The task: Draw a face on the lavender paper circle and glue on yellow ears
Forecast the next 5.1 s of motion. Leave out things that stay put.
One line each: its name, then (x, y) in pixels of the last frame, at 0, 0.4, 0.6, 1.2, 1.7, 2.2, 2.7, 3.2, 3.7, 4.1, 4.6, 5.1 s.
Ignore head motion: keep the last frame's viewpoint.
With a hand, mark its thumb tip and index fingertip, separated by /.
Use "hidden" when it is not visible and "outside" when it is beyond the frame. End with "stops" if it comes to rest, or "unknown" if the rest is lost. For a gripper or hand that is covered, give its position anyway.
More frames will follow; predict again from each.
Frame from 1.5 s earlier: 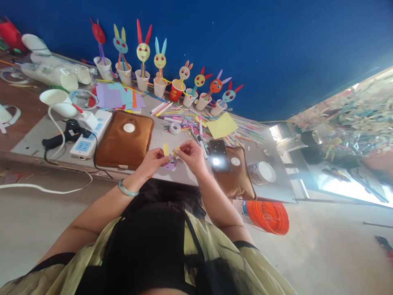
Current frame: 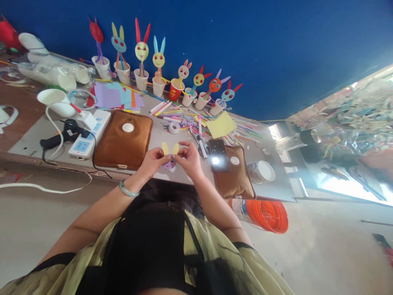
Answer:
lavender paper bunny face with yellow ears: (170, 158) (171, 157) (171, 158) (170, 158) (170, 158) (171, 158) (170, 157) (170, 157) (170, 156) (166, 150) (161, 148) (161, 148)
left hand: (174, 157)/(164, 159) (173, 156)/(168, 156) (173, 154)/(167, 157) (173, 154)/(167, 157) (174, 156)/(167, 160) (175, 159)/(168, 158) (173, 155)/(166, 157) (172, 154)/(166, 156) (172, 153)/(165, 156) (159, 150)/(156, 136) (159, 162)/(162, 158) (159, 161)/(163, 156)
right hand: (171, 154)/(179, 145) (173, 154)/(181, 144) (172, 155)/(180, 144) (172, 155)/(178, 144) (172, 157)/(177, 144) (173, 156)/(178, 143) (175, 156)/(180, 144) (173, 156)/(178, 144) (173, 155)/(177, 142) (167, 147)/(172, 136) (171, 148)/(174, 136) (162, 161)/(162, 150)

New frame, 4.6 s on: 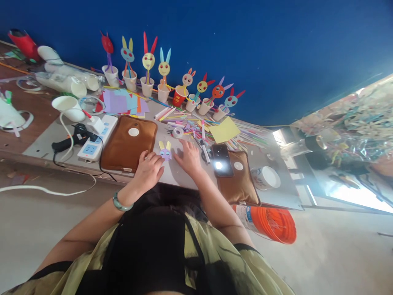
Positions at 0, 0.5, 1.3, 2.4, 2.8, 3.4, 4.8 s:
lavender paper bunny face with yellow ears: (165, 152) (165, 152) (165, 152) (150, 145) (149, 145) (146, 144) hidden
brown hot water bag: (129, 144) (129, 144) (129, 144) (128, 133) (130, 134) (129, 133) (132, 145)
left hand: (162, 166)/(166, 162) (163, 165)/(166, 161) (156, 165)/(156, 156) (120, 139)/(117, 137) (126, 142)/(125, 140) (117, 139)/(116, 141) (179, 184)/(176, 190)
right hand: (174, 153)/(177, 141) (166, 165)/(166, 154) (164, 171)/(166, 153) (138, 178)/(145, 160) (135, 177)/(142, 160) (134, 177)/(140, 160) (214, 166)/(228, 162)

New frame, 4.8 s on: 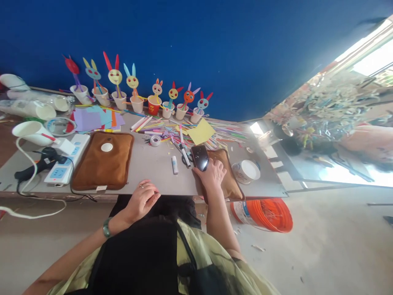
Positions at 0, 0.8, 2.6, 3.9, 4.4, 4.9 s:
black smartphone: (201, 158) (198, 158) (192, 168) (189, 168) stops
left hand: (158, 193)/(156, 200) (171, 193)/(169, 197) (186, 189)/(187, 170) (184, 189)/(184, 169) stops
right hand: (196, 167)/(208, 162) (191, 171)/(207, 161) (202, 163)/(200, 171) (185, 173)/(195, 168) (187, 172)/(194, 168) (192, 176)/(194, 168)

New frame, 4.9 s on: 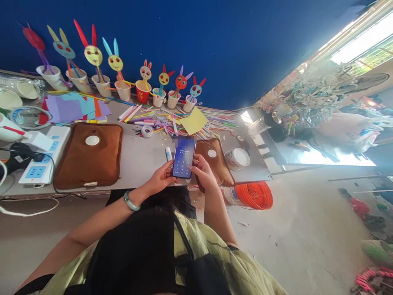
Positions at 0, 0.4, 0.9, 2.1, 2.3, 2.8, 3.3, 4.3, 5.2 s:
right hand: (188, 166)/(189, 158) (188, 170)/(189, 158) (188, 170)/(188, 158) (187, 169)/(189, 158) (187, 168)/(189, 158) (190, 161)/(191, 160) (193, 151)/(195, 161) (193, 158)/(192, 161) (189, 164)/(191, 160)

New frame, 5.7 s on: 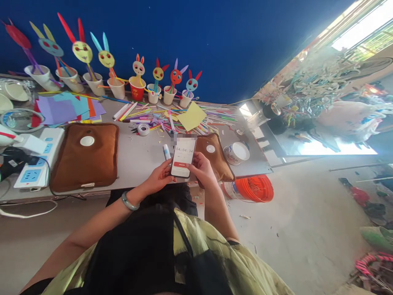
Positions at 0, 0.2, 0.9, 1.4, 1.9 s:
right hand: (184, 164)/(187, 155) (184, 164)/(187, 155) (181, 170)/(186, 152) (173, 172)/(191, 149) (182, 167)/(202, 145)

